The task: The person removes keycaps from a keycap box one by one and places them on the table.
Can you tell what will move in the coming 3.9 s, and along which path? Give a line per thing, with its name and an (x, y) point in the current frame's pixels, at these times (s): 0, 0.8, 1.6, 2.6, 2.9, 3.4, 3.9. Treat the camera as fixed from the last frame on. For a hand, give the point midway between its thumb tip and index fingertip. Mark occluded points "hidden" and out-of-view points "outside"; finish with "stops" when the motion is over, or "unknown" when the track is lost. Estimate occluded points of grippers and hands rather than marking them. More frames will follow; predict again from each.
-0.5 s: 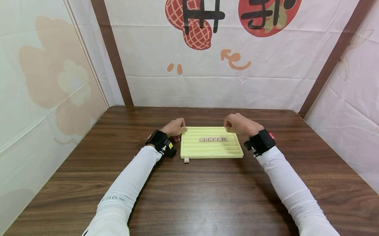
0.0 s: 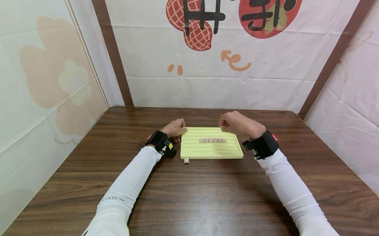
small pink keycap: (221, 127) hidden hidden (191, 161) stops
right hand: (213, 129) (203, 137) (195, 147) (187, 159) (187, 161) (188, 161) (185, 160)

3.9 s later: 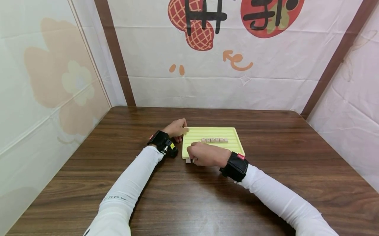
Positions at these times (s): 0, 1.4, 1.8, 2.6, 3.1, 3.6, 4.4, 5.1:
right hand: (187, 159) (187, 159) (193, 150) (215, 128) (216, 126) (216, 125) (215, 135) (215, 139)

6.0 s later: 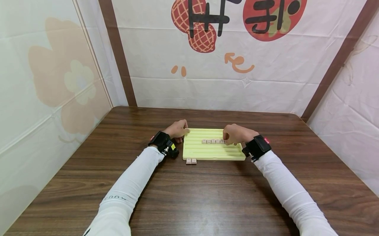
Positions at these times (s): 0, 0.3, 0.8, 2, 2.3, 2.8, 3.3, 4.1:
right hand: (217, 143) (217, 143) (216, 143) (217, 143) (216, 143) (217, 142) (220, 139) (221, 132)

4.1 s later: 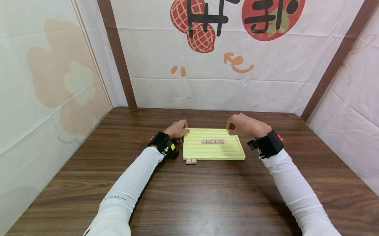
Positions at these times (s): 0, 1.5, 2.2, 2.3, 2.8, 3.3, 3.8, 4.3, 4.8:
right hand: (220, 132) (215, 133) (210, 133) (208, 134) (202, 141) (200, 148) (197, 150) (197, 154) (195, 157)

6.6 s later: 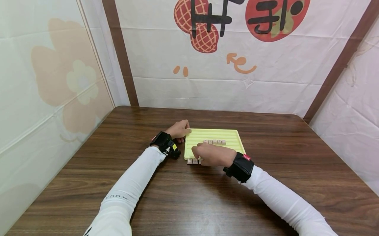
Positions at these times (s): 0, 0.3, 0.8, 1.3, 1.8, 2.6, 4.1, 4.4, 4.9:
right hand: (192, 161) (191, 160) (191, 161) (193, 158) (204, 142) (215, 132) (213, 141) stops

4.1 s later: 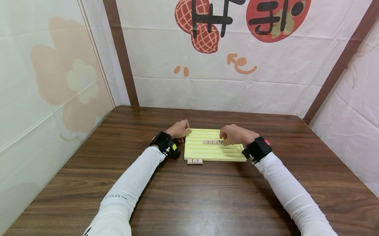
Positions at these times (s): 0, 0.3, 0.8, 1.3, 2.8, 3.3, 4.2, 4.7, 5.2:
small pink keycap: (223, 142) (223, 142) (223, 142) (224, 143) (223, 143) (223, 142) (227, 138) (228, 134) (226, 132)
right hand: (214, 142) (213, 143) (214, 143) (214, 144) (214, 143) (214, 143) (217, 138) (220, 134) (218, 134)

